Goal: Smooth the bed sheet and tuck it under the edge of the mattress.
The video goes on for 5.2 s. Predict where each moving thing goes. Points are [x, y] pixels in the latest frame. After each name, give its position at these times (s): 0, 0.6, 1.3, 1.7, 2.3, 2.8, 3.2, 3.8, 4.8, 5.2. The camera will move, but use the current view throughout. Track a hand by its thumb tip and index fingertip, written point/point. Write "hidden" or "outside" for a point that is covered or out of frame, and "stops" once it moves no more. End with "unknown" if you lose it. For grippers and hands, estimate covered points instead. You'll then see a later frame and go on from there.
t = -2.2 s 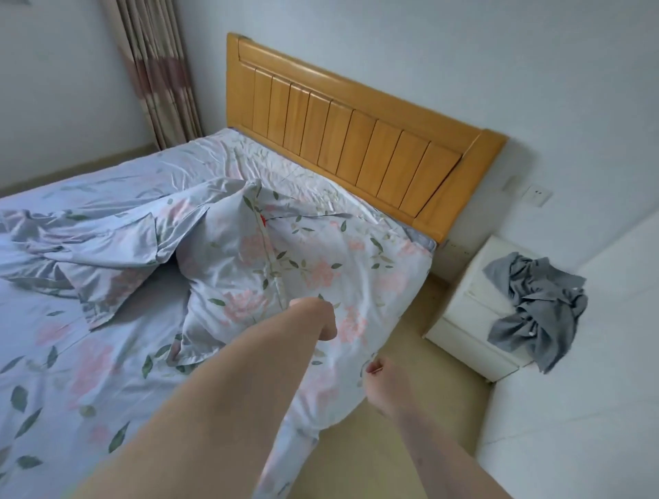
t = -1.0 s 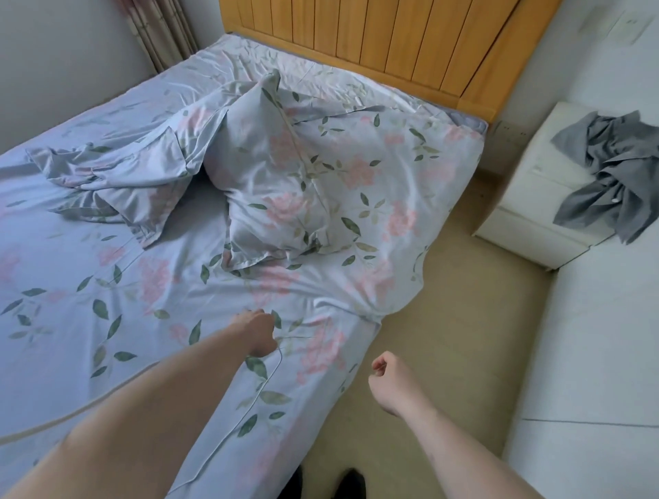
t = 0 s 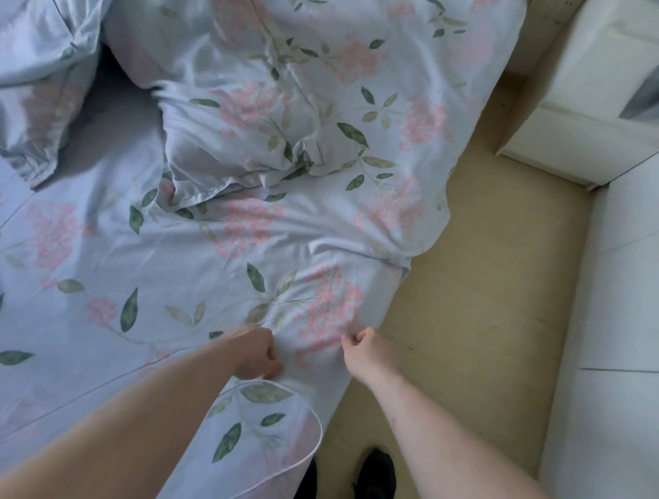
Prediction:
floral bed sheet: [206, 242] [184, 252] [193, 253] [179, 254] [153, 272] [98, 342] [63, 357] outside outside outside
left hand: [278, 370]/[255, 372] [260, 348]/[248, 348] [253, 370]/[239, 365] [227, 398]/[217, 372] outside outside outside outside outside outside
right hand: [345, 332]/[355, 342] [330, 339]/[343, 354] [335, 390]/[340, 408] [292, 419]/[301, 432] [269, 446]/[291, 458] [282, 491]/outside outside outside outside outside

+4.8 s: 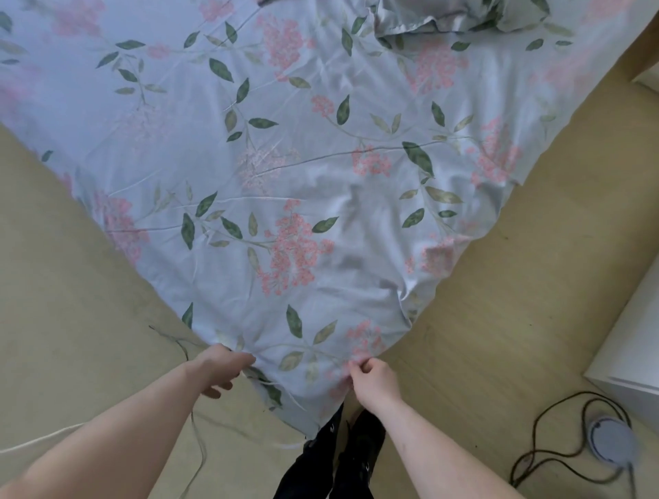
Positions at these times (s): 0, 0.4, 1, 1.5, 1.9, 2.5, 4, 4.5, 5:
floral bed sheet: [299, 154] [290, 168] [284, 171] [263, 166] [209, 98] outside stops
left hand: [250, 357]/[239, 368] [230, 368]/[230, 384] [219, 362]/[213, 377] [213, 358]/[206, 365] [86, 349]/[84, 349] outside outside outside outside
right hand: [348, 359]/[352, 380] [350, 383]/[360, 408] [332, 405]/[345, 414] [315, 413]/[320, 432] [255, 406]/[262, 401] outside outside outside outside

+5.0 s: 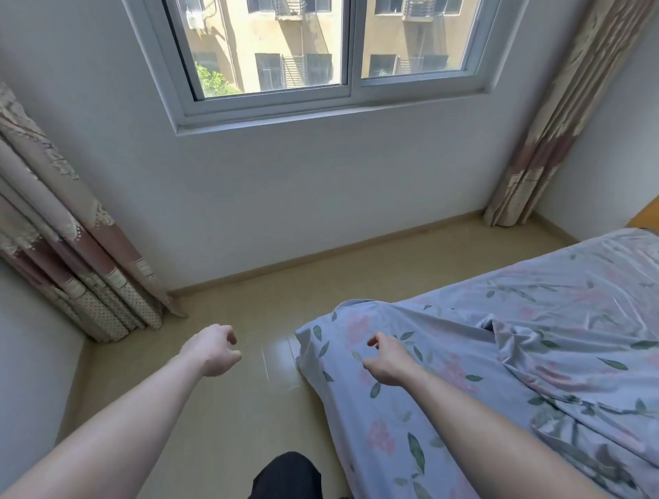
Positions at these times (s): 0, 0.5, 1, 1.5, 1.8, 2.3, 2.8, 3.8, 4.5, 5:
floral bed sheet: [505, 401] [505, 401] [505, 401] [505, 401] [505, 401] [505, 401] [505, 401] [505, 401] [505, 349] [513, 309]
left hand: [239, 349]/[237, 339] [241, 278]/[242, 272] [264, 232]/[268, 231] [311, 209]/[317, 209] [334, 202]/[340, 203] [353, 182]/[359, 185] [399, 191]/[406, 194] [465, 256]/[467, 260] [458, 273]/[459, 276] [483, 281]/[480, 288]
right hand: [370, 361]/[371, 342] [339, 295]/[342, 286] [330, 270]/[341, 267] [360, 246]/[373, 247] [372, 243]/[386, 247] [367, 218]/[381, 226] [402, 230]/[415, 242] [460, 291]/[471, 311] [444, 309]/[453, 324] [453, 273]/[451, 272]

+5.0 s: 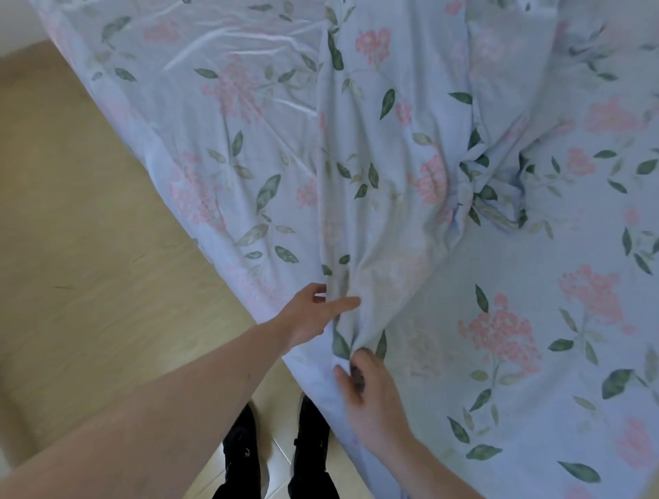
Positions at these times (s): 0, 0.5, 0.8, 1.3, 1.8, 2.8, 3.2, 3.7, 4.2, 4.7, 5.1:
floral bed sheet: [484, 247] [477, 239] [459, 234] [432, 206] [433, 199] [404, 199] [388, 184] [346, 170] [360, 157] [283, 89] [245, 94]
left hand: [359, 295]/[335, 289] [315, 297]/[313, 302] [309, 303]/[305, 309] [281, 313]/[277, 316] [244, 311]/[242, 318] [225, 300]/[233, 297] [188, 277]/[169, 258] [125, 260]/[132, 254] [147, 244]/[135, 235] [86, 119]/[86, 117] [3, 122]/[28, 117]
right hand: [335, 370]/[352, 384] [367, 312]/[367, 327] [371, 245]/[367, 265] [335, 214]/[334, 234] [393, 232]/[384, 231] [292, 210]/[291, 222] [155, 177]/[158, 152] [170, 151]/[181, 159] [237, 116]/[231, 125] outside/[10, 28] outside/[28, 83]

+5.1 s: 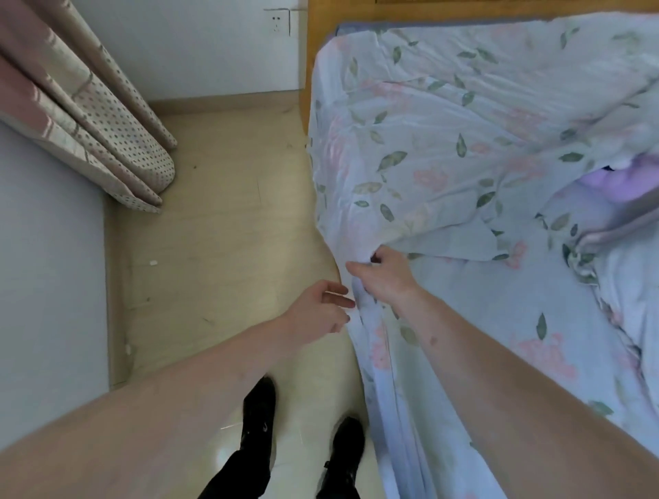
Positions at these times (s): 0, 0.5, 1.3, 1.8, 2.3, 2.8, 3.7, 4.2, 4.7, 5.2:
floral bed sheet: [510, 303] [513, 281] [529, 310] [468, 294] [478, 246] [473, 153] [413, 124] [365, 86] [364, 102] [401, 93]
left hand: [346, 321]/[349, 300] [355, 209]/[343, 212] [370, 176]/[368, 183] [306, 155]/[309, 153] [333, 135]/[333, 135] [338, 89]/[333, 96] [293, 80]/[294, 84] [251, 60]/[251, 66] [253, 93]/[253, 97] [305, 89]/[303, 84]
right hand: [350, 264]/[359, 263] [353, 273]/[345, 245] [369, 331]/[370, 344] [309, 336]/[305, 341] [353, 268]/[349, 267] [391, 158]/[389, 168] [379, 87]/[376, 91] [337, 39]/[334, 47] [327, 66]/[325, 71] [335, 100]/[343, 90]

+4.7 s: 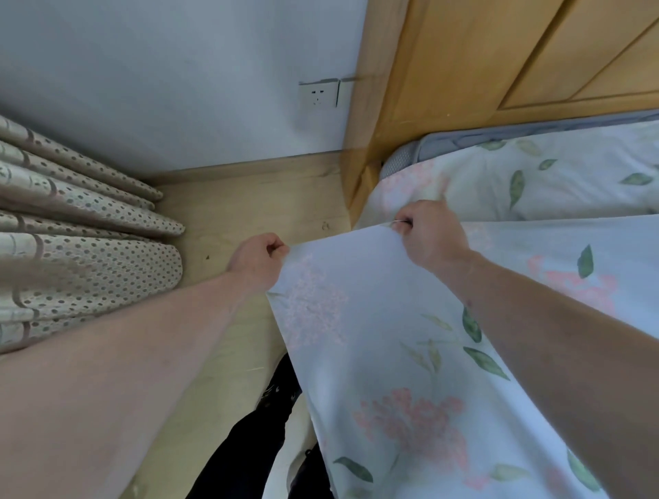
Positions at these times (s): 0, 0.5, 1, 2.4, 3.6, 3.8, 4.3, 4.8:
floral bed sheet: [474, 360] [545, 344] [615, 406] outside outside outside outside outside
left hand: [281, 247]/[282, 255] [363, 249]/[358, 233] [384, 231]/[371, 237] [415, 431]/[410, 440] outside outside outside outside
right hand: [401, 223]/[398, 232] [413, 302]/[428, 284] [429, 394]/[448, 390] outside outside outside outside outside

